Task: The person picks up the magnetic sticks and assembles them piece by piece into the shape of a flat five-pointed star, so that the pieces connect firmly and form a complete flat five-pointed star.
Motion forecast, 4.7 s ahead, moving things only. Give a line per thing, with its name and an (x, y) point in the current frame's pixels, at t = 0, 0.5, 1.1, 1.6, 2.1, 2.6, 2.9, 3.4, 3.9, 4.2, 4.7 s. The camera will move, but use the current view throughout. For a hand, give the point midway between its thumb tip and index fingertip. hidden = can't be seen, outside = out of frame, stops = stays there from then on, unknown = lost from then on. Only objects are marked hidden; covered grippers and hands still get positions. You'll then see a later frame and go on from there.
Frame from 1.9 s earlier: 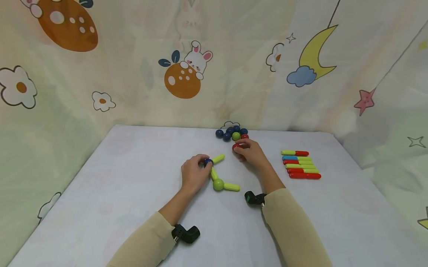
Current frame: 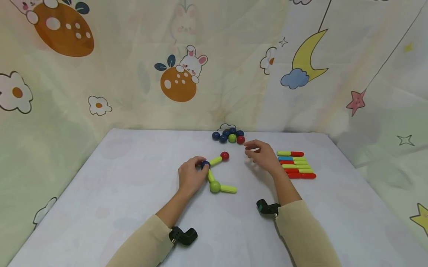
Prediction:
red magnetic stick: (294, 176) (294, 176) (294, 176) (293, 176) (292, 177) (292, 178) (292, 178) (290, 170) (270, 158) (255, 157) (240, 159)
right hand: (247, 148) (266, 149) (287, 157) (297, 173) (294, 176) (294, 181) (294, 181) (291, 174) (270, 161) (255, 160) (239, 161)

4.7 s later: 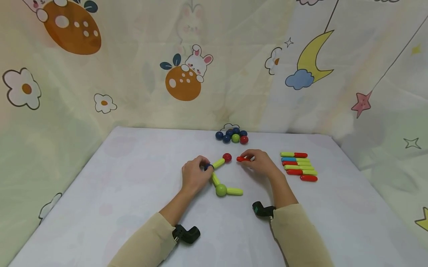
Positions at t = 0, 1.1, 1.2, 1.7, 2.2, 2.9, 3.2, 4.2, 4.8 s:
red magnetic ball: (227, 157) (225, 157) (224, 157) (221, 158) (216, 159) stops
red magnetic stick: (243, 159) (235, 158) (236, 158) (232, 158) (227, 159) stops
dark blue magnetic ball: (208, 167) (206, 168) (206, 168) (204, 172) (201, 177) stops
lime green magnetic stick: (219, 163) (217, 164) (217, 164) (216, 164) (209, 170) stops
left hand: (211, 166) (211, 167) (211, 167) (213, 161) (221, 159) stops
right hand: (243, 161) (236, 160) (236, 160) (234, 159) (230, 159) (230, 158) (243, 148) (249, 142) (248, 144)

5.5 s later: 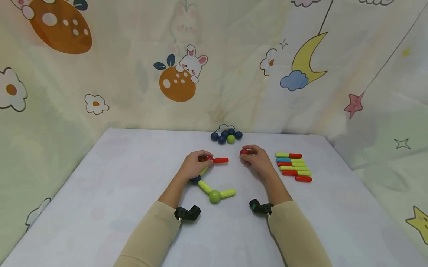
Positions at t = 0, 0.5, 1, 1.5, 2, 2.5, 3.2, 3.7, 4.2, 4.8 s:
red magnetic ball: (243, 153) (240, 157) (235, 159) stops
right hand: (244, 152) (241, 156) (235, 158) (235, 159) (235, 161) (252, 162) (278, 161) (300, 162) (309, 178) (303, 186)

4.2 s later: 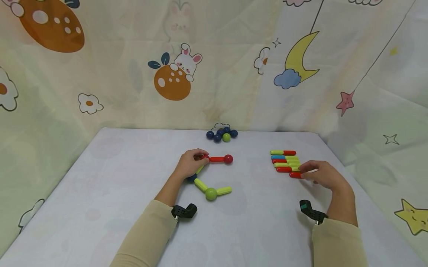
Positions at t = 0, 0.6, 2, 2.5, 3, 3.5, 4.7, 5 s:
red magnetic ball: (205, 157) (205, 157) (205, 157) (205, 157) (205, 157) (204, 157) (202, 171) (202, 174)
red magnetic stick: (217, 159) (217, 159) (217, 159) (217, 159) (217, 159) (217, 159) (210, 162) (208, 166)
red magnetic ball: (228, 159) (228, 159) (228, 159) (228, 159) (228, 159) (228, 159) (215, 155) (213, 156)
red magnetic stick: (298, 175) (292, 179) (246, 164) (237, 165) (237, 167) (236, 165) (226, 156) (223, 156)
green magnetic ball: (211, 194) (211, 194) (211, 194) (211, 194) (211, 194) (211, 193) (238, 182) (241, 180)
dark blue magnetic ball: (192, 177) (192, 177) (192, 177) (192, 177) (192, 177) (192, 177) (215, 190) (219, 192)
lime green magnetic stick: (200, 169) (200, 169) (200, 169) (200, 169) (200, 169) (200, 169) (208, 179) (210, 182)
lime green magnetic stick: (201, 185) (201, 185) (201, 185) (201, 185) (201, 185) (201, 185) (227, 186) (231, 186)
lime green magnetic stick: (224, 191) (224, 191) (224, 191) (224, 191) (224, 191) (223, 190) (239, 171) (238, 169)
right hand: (303, 174) (297, 182) (249, 166) (241, 167) (243, 165) (221, 192) (234, 176) (234, 174)

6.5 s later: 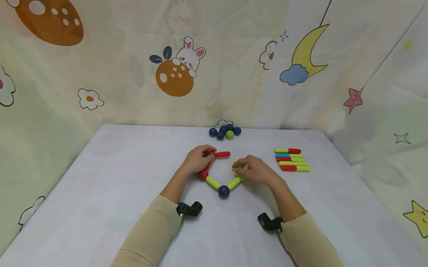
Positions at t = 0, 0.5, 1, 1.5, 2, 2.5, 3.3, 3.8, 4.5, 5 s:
green magnetic ball: (229, 134) (229, 134) (229, 134) (229, 135) (233, 139) (236, 139) (238, 149) (234, 154) stops
right hand: (235, 170) (241, 146) (236, 139) (232, 135) (233, 138) (237, 139) (238, 147) (233, 153) (238, 166) (239, 164)

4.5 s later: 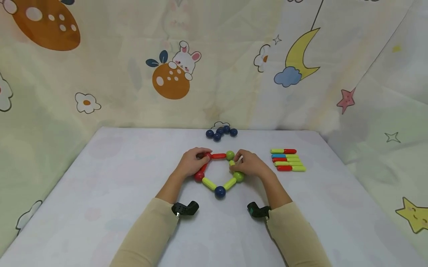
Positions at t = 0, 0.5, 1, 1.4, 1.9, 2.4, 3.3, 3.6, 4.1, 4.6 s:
right hand: (234, 167) (236, 165) (233, 160) (233, 161) (234, 161) (235, 162) (274, 160) (288, 169) (286, 175) (284, 167)

